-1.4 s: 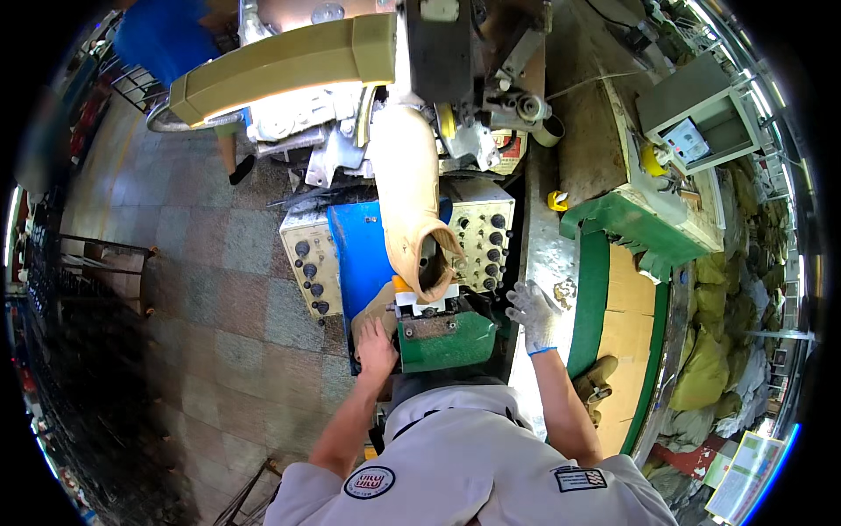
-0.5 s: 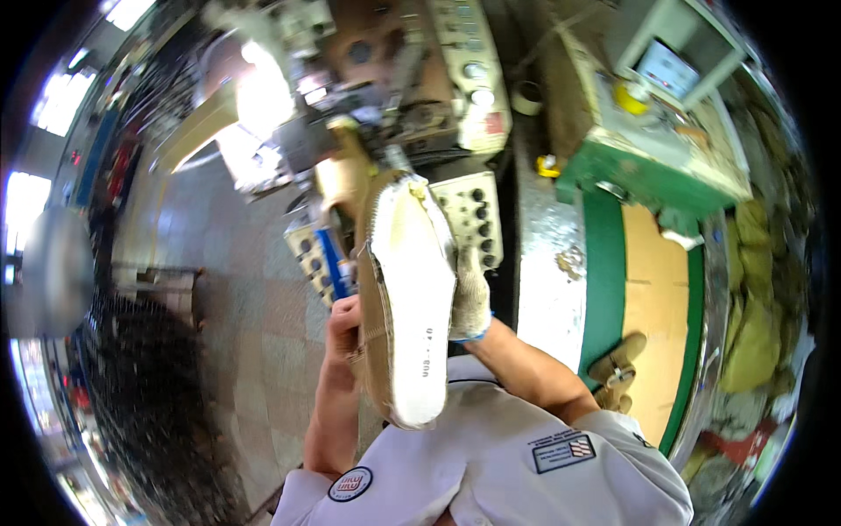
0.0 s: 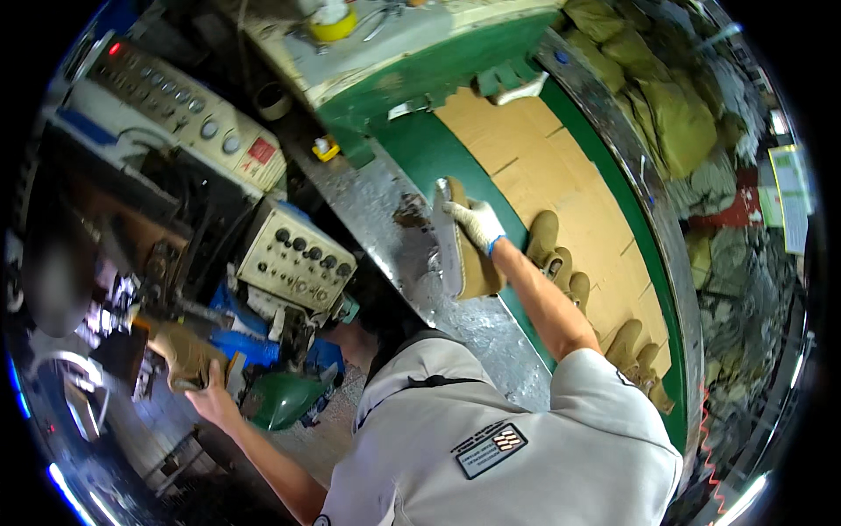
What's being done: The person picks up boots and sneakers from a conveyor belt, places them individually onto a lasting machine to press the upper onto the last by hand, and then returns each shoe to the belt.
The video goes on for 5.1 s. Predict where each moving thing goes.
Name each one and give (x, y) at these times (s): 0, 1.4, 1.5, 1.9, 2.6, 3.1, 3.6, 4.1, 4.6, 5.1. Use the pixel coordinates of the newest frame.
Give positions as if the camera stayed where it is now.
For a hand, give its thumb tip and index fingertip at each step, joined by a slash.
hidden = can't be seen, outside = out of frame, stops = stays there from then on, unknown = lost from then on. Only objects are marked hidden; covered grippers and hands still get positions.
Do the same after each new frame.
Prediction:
tan suede boot: (465, 242) (527, 237) stops
tan suede boot: (185, 352) (337, 296) (386, 263) (492, 202) (510, 214) stops
tan suede boot: (520, 88) (520, 88) (520, 88) (520, 88) (536, 89) (473, 125) (224, 325) (185, 368) (168, 355) (175, 351)
left hand: (209, 361)/(191, 366) (297, 358)/(290, 345) (259, 361)/(248, 354) (261, 371)/(256, 368) (258, 371)/(252, 365) (262, 377)/(259, 371) (221, 298)/(227, 293) (184, 347)/(187, 343) (185, 353)/(187, 339) (194, 347)/(205, 335)
right hand: (446, 206)/(453, 208) (355, 233)/(323, 236) (397, 212)/(376, 213) (482, 208)/(489, 203) (515, 94)/(523, 103) (494, 180)/(470, 165) (276, 294)/(269, 288) (207, 332)/(207, 312) (184, 325)/(185, 312) (192, 336)/(187, 316)

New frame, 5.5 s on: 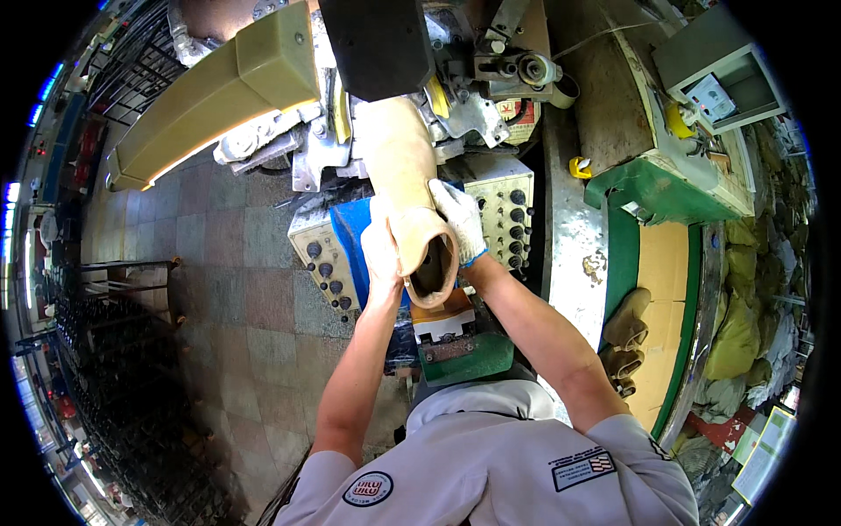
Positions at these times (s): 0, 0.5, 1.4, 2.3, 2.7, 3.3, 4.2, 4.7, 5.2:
tan suede boot: (409, 200) (401, 198) (382, 225) (391, 223) (377, 200) (395, 342) stops
tan suede boot: hidden hidden hidden (621, 262) (557, 272) (444, 238) (406, 203) (408, 203) (408, 210)
left hand: (378, 205)/(402, 201) (370, 212)/(383, 206) (386, 245)/(357, 226) (416, 249)/(380, 218) (399, 261)/(366, 221) (371, 199)/(367, 187) (367, 201)/(395, 201) (377, 198)/(407, 199) (403, 283)/(388, 271)
right hand: (426, 194)/(423, 184) (446, 195)/(435, 183) (604, 219)/(598, 224) (627, 285)/(607, 261) (569, 251)/(536, 247) (461, 209)/(438, 204) (433, 171)/(416, 177) (432, 182)/(424, 197) (535, 222)/(509, 207)

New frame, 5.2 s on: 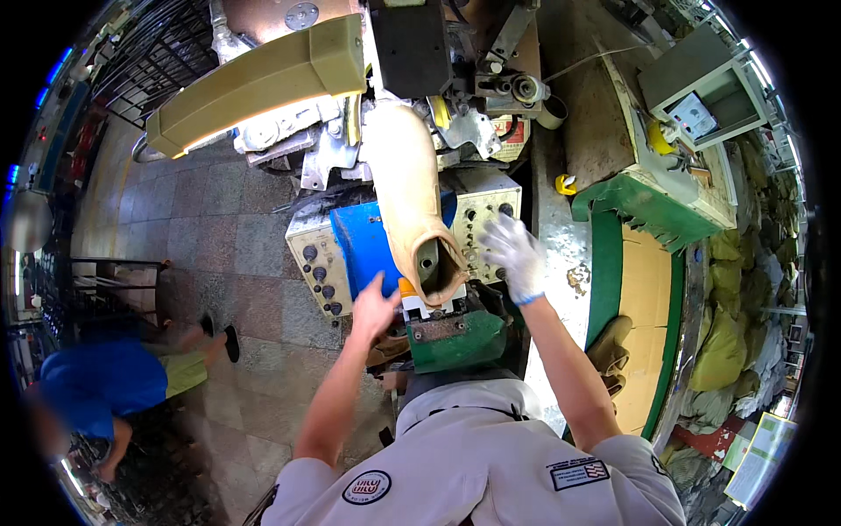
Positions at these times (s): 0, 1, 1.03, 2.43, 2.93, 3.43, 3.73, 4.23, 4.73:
tan suede boot: (388, 351) (380, 373) (395, 369) (612, 309) (603, 334) stops
tan suede boot: (413, 204) (413, 204) (413, 204) (423, 241) (594, 306) (618, 293) (613, 268) (614, 283) (614, 283)
left hand: (397, 287)/(382, 276) (354, 454)/(350, 433) (375, 454)/(367, 434) (399, 261)/(383, 239) (539, 316)/(552, 303) (451, 303)/(440, 286) (446, 308)/(440, 294) (437, 316)/(439, 302) (459, 311)/(455, 300)
right hand: (524, 230)/(500, 216) (508, 328)/(474, 298) (507, 330)/(471, 298) (608, 296)/(619, 295) (651, 285)/(625, 252) (637, 257)/(630, 262) (601, 262)/(605, 261) (605, 203)/(605, 215) (598, 278)/(581, 261)

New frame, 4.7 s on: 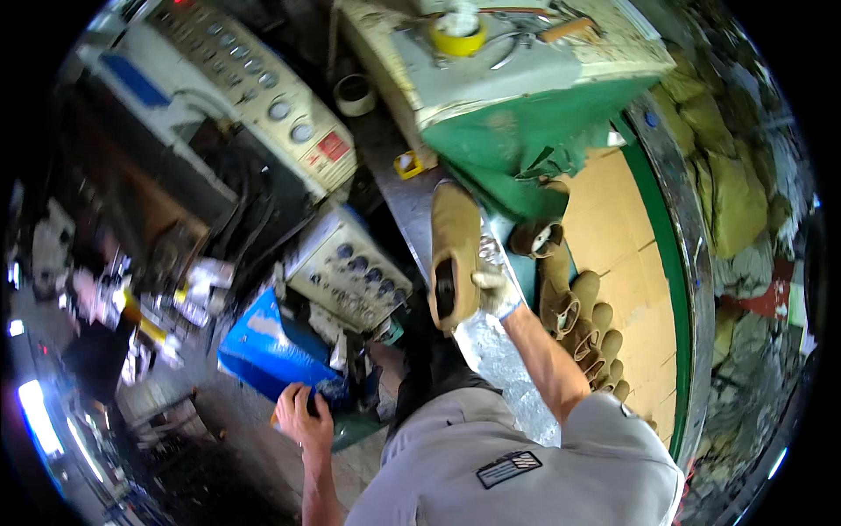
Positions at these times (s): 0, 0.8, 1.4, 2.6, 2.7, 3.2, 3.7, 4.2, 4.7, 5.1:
tan suede boot: (540, 224) (540, 224) (540, 224) (540, 224) (540, 224) (540, 224) (539, 234) (551, 243) stops
tan suede boot: (453, 255) (223, 396) (205, 367) (208, 361) (207, 364) (210, 380) (230, 382) (225, 382) (220, 382) (216, 382)
tan suede boot: hidden hidden hidden hidden hidden (618, 149) (618, 149) (608, 150) (611, 164) (581, 237)
left hand: (315, 395)/(307, 388) (211, 354)/(207, 342) (220, 350)/(233, 334) (220, 347)/(241, 331) (217, 350)/(237, 333) (211, 399)/(213, 378) (225, 400)/(214, 394) (225, 362)/(222, 360) (240, 343)/(228, 335) (236, 391)/(217, 379)
right hand: (479, 267)/(457, 252) (245, 353)/(244, 325) (227, 327)/(229, 315) (240, 326)/(240, 315) (234, 325)/(240, 317) (451, 272)/(447, 266) (560, 191)/(558, 192) (588, 129)/(588, 151) (616, 167)/(606, 161) (590, 229)/(563, 216)

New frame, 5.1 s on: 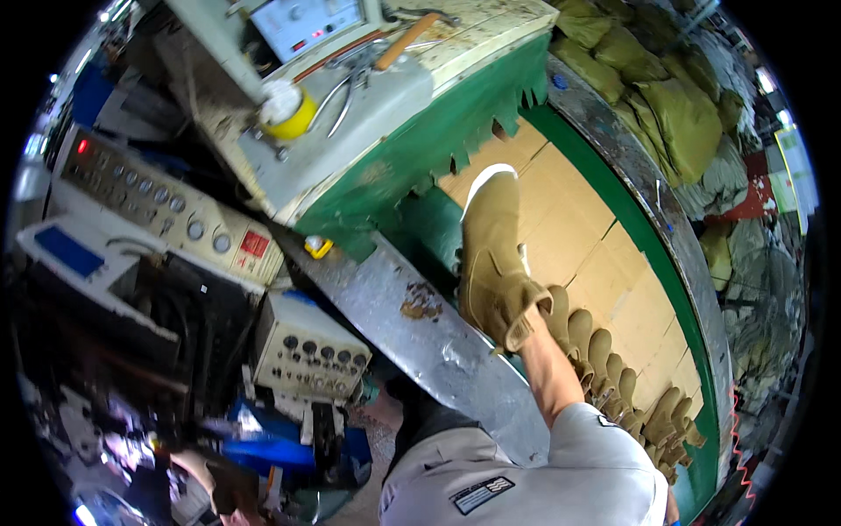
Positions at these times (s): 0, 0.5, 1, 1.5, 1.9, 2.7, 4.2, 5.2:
tan suede boot: (221, 481) (231, 499) (242, 518) (242, 518) (242, 518) hidden (310, 448) outside
tan suede boot: (497, 259) (301, 452) (244, 498) (222, 492) (205, 478) (206, 469) (218, 468) (218, 468)
left hand: (242, 484)/(224, 477) (239, 444)/(236, 429) (205, 452)/(223, 460) (188, 447)/(202, 444) (200, 455)/(194, 444) (213, 454)/(223, 437) (342, 458)/(311, 452) outside
right hand: (511, 242)/(478, 238) (322, 413)/(311, 421) (264, 459)/(268, 452) (228, 457)/(235, 448) (212, 442)/(209, 422) (201, 436)/(206, 427) (309, 405)/(313, 389) (279, 523)/(268, 493)

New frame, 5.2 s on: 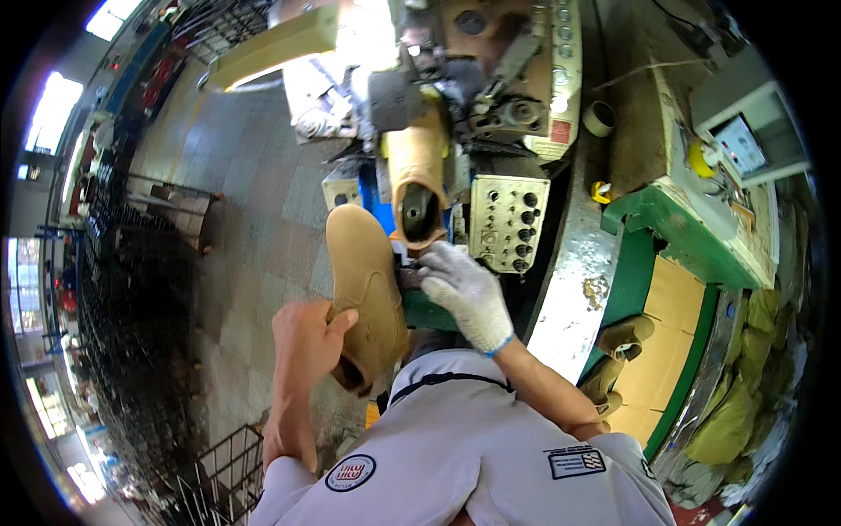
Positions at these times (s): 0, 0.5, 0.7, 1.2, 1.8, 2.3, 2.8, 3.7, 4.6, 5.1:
tan suede boot: (364, 297) (539, 305) (590, 304) (637, 306) (631, 315) stops
tan suede boot: (417, 174) (417, 174) (415, 176) (401, 164) (584, 281) (625, 364) (640, 378) (642, 387) stops
left hand: (353, 319)/(337, 324) (440, 222)/(404, 186) (422, 204)/(379, 167) (379, 174)/(370, 154) (542, 337)/(562, 300) (480, 261)/(478, 240) (446, 261)/(437, 249) (458, 249)/(449, 240) (430, 263)/(412, 239) (428, 246)/(416, 222)
right hand: (430, 281)/(437, 247) (561, 298)/(544, 265) (613, 307)/(602, 291) (634, 299)/(649, 310) (603, 268)/(583, 244) (651, 362)/(642, 343) (643, 382)/(632, 385) (581, 378)/(575, 387) (565, 380)/(580, 382) (564, 380)/(574, 383)

